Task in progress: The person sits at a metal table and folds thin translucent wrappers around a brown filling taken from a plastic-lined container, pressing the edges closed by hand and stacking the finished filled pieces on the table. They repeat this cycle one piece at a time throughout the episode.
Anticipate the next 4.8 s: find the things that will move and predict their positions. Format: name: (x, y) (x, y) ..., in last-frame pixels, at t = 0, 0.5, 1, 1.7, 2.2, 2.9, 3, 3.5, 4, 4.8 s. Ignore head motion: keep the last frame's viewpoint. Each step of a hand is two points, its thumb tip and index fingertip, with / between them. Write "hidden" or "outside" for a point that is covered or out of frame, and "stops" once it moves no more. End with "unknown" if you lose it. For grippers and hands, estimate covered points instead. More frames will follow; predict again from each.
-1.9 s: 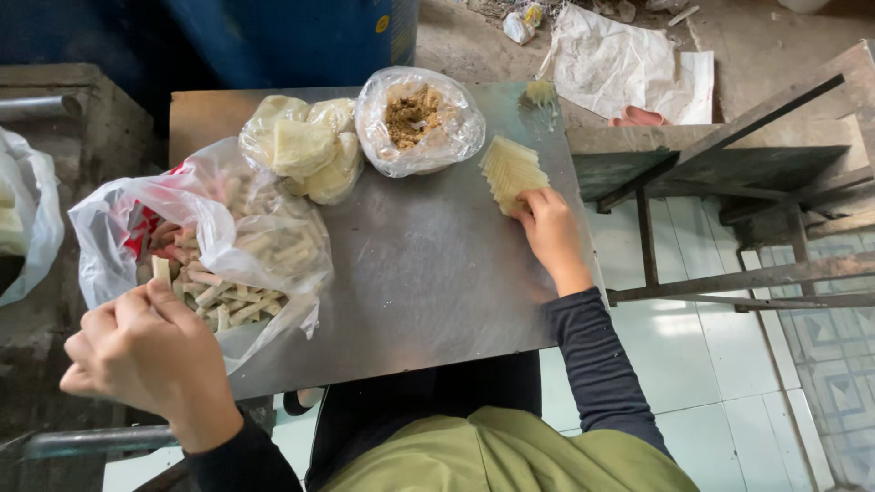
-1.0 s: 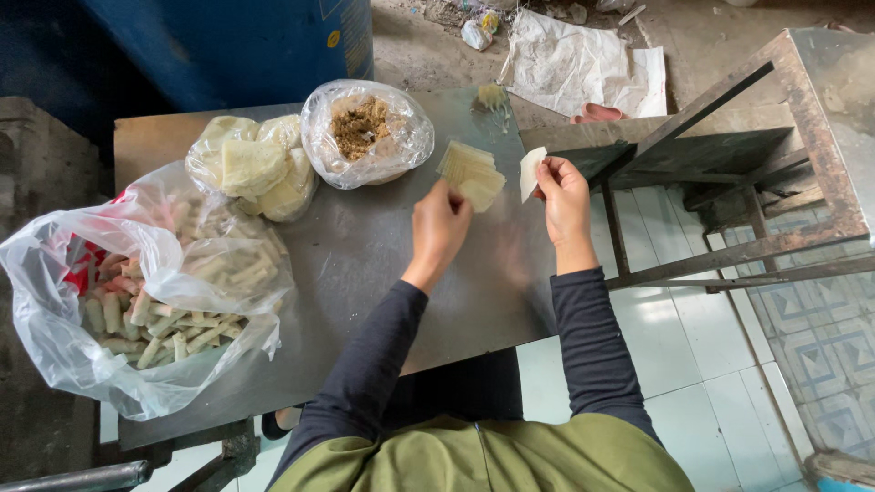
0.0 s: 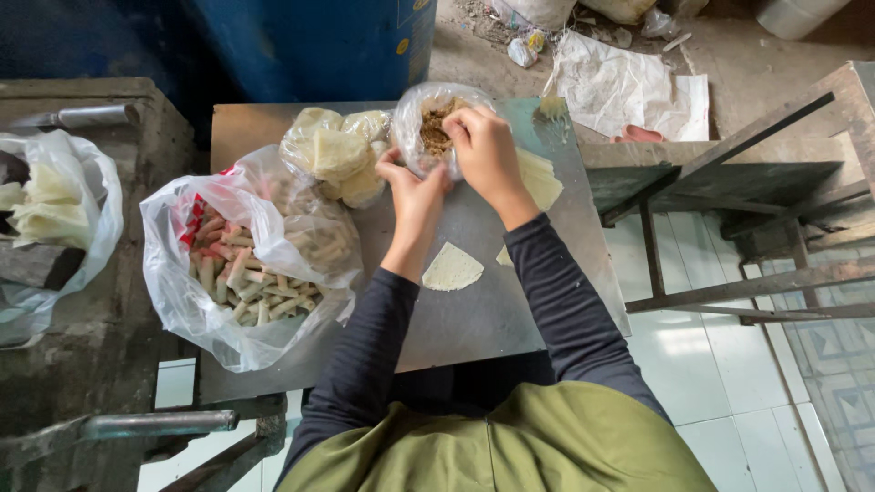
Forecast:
small clear plastic spoon: hidden hidden (480, 137) (470, 276) (471, 284) (494, 265) (493, 223) hidden hidden hidden
plastic-lined container of brown filling: (437, 128) (452, 140) stops
left hand: (445, 158)/(399, 139) (443, 219)/(408, 199) (441, 285)/(430, 279) (424, 276)/(413, 264) (441, 296)/(420, 262) (437, 277)/(427, 258) (428, 273)/(428, 256) (445, 284)/(440, 277) (450, 282)/(446, 280) (450, 294)/(450, 282)
right hand: (445, 119)/(447, 118) (464, 117)/(464, 119) (517, 127)/(501, 133) (500, 272)/(487, 273) (500, 293)/(490, 291) (526, 265)/(514, 267) (541, 233)/(521, 231) (480, 183)/(496, 165) (482, 280)/(488, 272) (470, 282)/(473, 270)

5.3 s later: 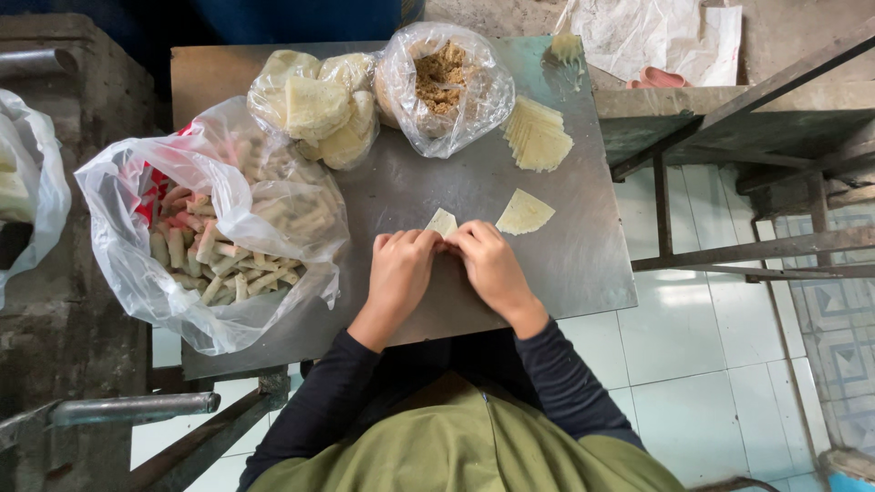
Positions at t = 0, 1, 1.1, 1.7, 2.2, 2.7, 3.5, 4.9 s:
thin pale wrapper: (442, 227) (443, 222) (444, 219) (440, 211) (439, 189) hidden hidden hidden
thin pale wrapper: (524, 213) (524, 213) (524, 213) (524, 213) (519, 211) (393, 251) (454, 218) (438, 227)
small clear plastic spoon: hidden hidden hidden hidden hidden hidden (457, 71) (466, 213)
left hand: (436, 245)/(437, 248) (437, 245)/(436, 239) (438, 226)/(431, 225) (428, 207)/(415, 197) (442, 189)/(429, 182) (214, 218)/(159, 216) (442, 222)/(431, 222) (416, 229)/(406, 217)
right hand: (456, 251)/(450, 241) (452, 240)/(457, 229) (449, 227)/(456, 220) (450, 205)/(459, 203) (499, 229)/(506, 215) (450, 195)/(455, 186) (486, 49)/(472, 64) (508, 195)/(492, 203)

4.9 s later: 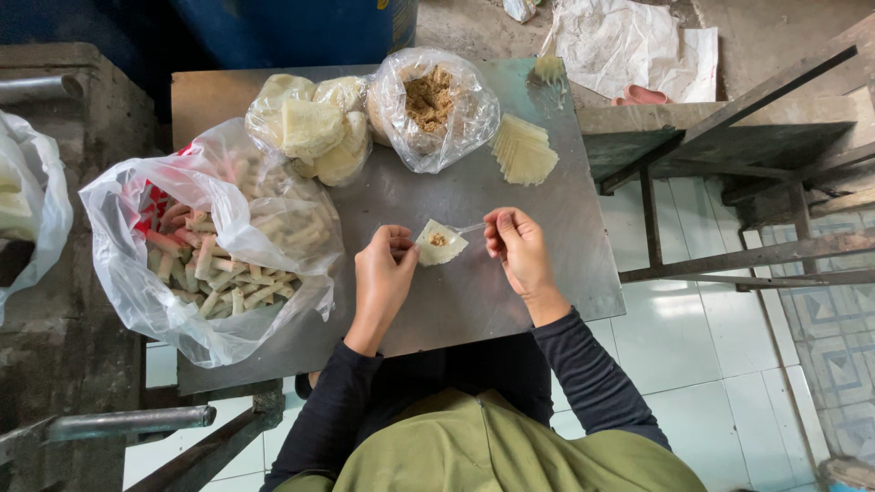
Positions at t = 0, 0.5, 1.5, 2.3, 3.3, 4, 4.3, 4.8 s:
thin pale wrapper: (439, 243) (437, 244) (444, 242) (434, 234) (434, 229) (435, 225) (433, 220) (429, 198)
left hand: (415, 246)/(406, 235) (413, 243)/(405, 233) (432, 251)/(429, 250) (426, 264)/(431, 251) (429, 240)/(419, 240) (421, 231)/(419, 228) (420, 215)/(410, 211) (430, 196)/(422, 193)
right hand: (504, 211)/(488, 219) (493, 237)/(485, 243) (471, 176)/(481, 150) (446, 255)/(441, 240) (441, 233)/(449, 231) (444, 228)/(445, 222) (440, 210)/(447, 210) (521, 168)/(530, 160)

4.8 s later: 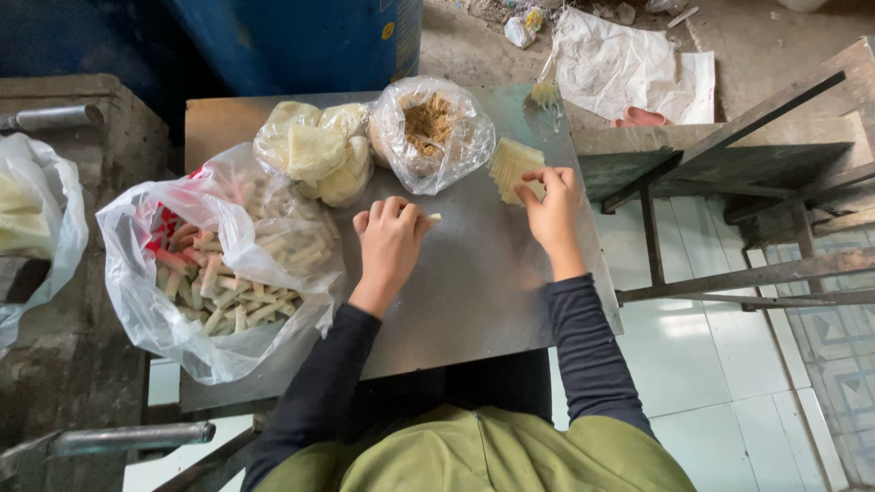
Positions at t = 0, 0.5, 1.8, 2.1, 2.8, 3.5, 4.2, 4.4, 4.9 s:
thin pale wrapper: (522, 186) (521, 179) (461, 237) (461, 240) (451, 249) (453, 250) (456, 249) (454, 247) (449, 242)
small clear plastic spoon: hidden hidden hidden (456, 123) (469, 245) (493, 218) (430, 141) stops
left hand: (431, 218)/(422, 215) (193, 285)/(167, 281) (441, 246)/(431, 231) (434, 248)/(429, 233) (424, 252)/(420, 236) (428, 246)/(427, 236) (444, 257)/(439, 244) (442, 260)/(441, 255) (451, 265)/(441, 261)
right hand: (520, 190)/(529, 182) (513, 200)/(518, 191) (444, 115)/(443, 115) (483, 116)/(471, 120) (495, 235)/(485, 237) (533, 227)/(521, 225) (478, 253)/(486, 241) (477, 253)/(481, 250) (465, 257)/(467, 245)

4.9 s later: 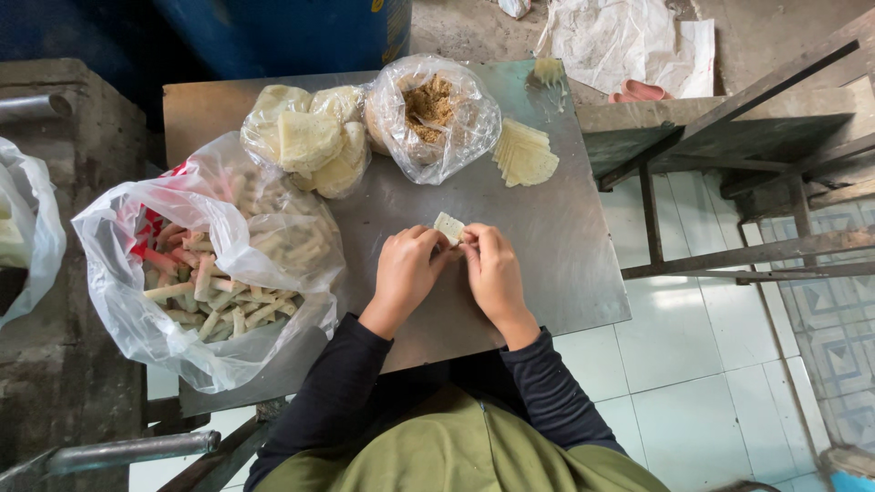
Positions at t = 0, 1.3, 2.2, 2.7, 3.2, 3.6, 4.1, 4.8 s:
thin pale wrapper: (450, 230) (442, 221) (442, 213) (438, 197) hidden hidden hidden hidden
thin pale wrapper: hidden hidden hidden (519, 160) (519, 157) (437, 237) (463, 235) (456, 244)
small clear plastic spoon: (429, 127) (429, 127) (429, 127) (429, 127) (429, 127) (429, 127) (446, 123) (467, 117)
left hand: (452, 254)/(442, 250) (441, 231)/(428, 230) (433, 216)/(422, 207) (442, 200)/(430, 190) (158, 303)/(118, 300) (422, 241)/(414, 230) (446, 241)/(432, 239) (435, 253)/(419, 235)
right hand: (466, 245)/(468, 232) (450, 228)/(459, 224) (448, 208)/(455, 204) (508, 176)/(520, 160) (533, 150)/(535, 148) (446, 221)/(446, 213) (429, 114)/(425, 108) (515, 111)/(500, 112)

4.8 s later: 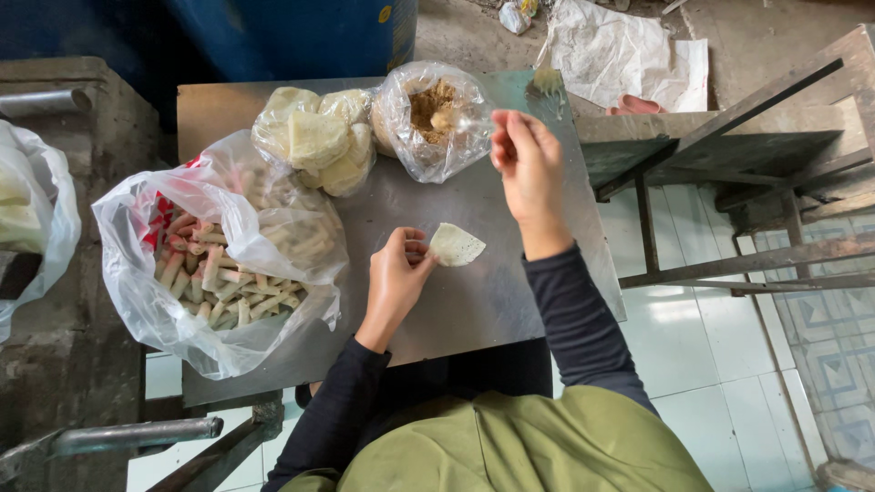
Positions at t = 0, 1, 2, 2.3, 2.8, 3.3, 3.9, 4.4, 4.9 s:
thin pale wrapper: (455, 246) (450, 252) (448, 251) (443, 246) (440, 244) (442, 239) (441, 231) (434, 204) hidden
small clear plastic spoon: (469, 123) (469, 258) hidden hidden hidden hidden hidden hidden hidden
left hand: (435, 255)/(420, 237) (431, 259)/(418, 244) (438, 278)/(441, 268) (435, 274)/(442, 265) (436, 251)/(434, 246) (433, 249)/(428, 247) (427, 219)/(416, 202) (436, 205)/(429, 196) (162, 275)/(134, 263)
right hand: (515, 119)/(500, 119) (507, 267)/(497, 262) (471, 261)/(478, 256) (455, 268)/(455, 250) (450, 249)/(451, 243) (451, 247)/(460, 242) (448, 213)/(460, 205) (508, 181)/(516, 163) (506, 182)/(509, 177)

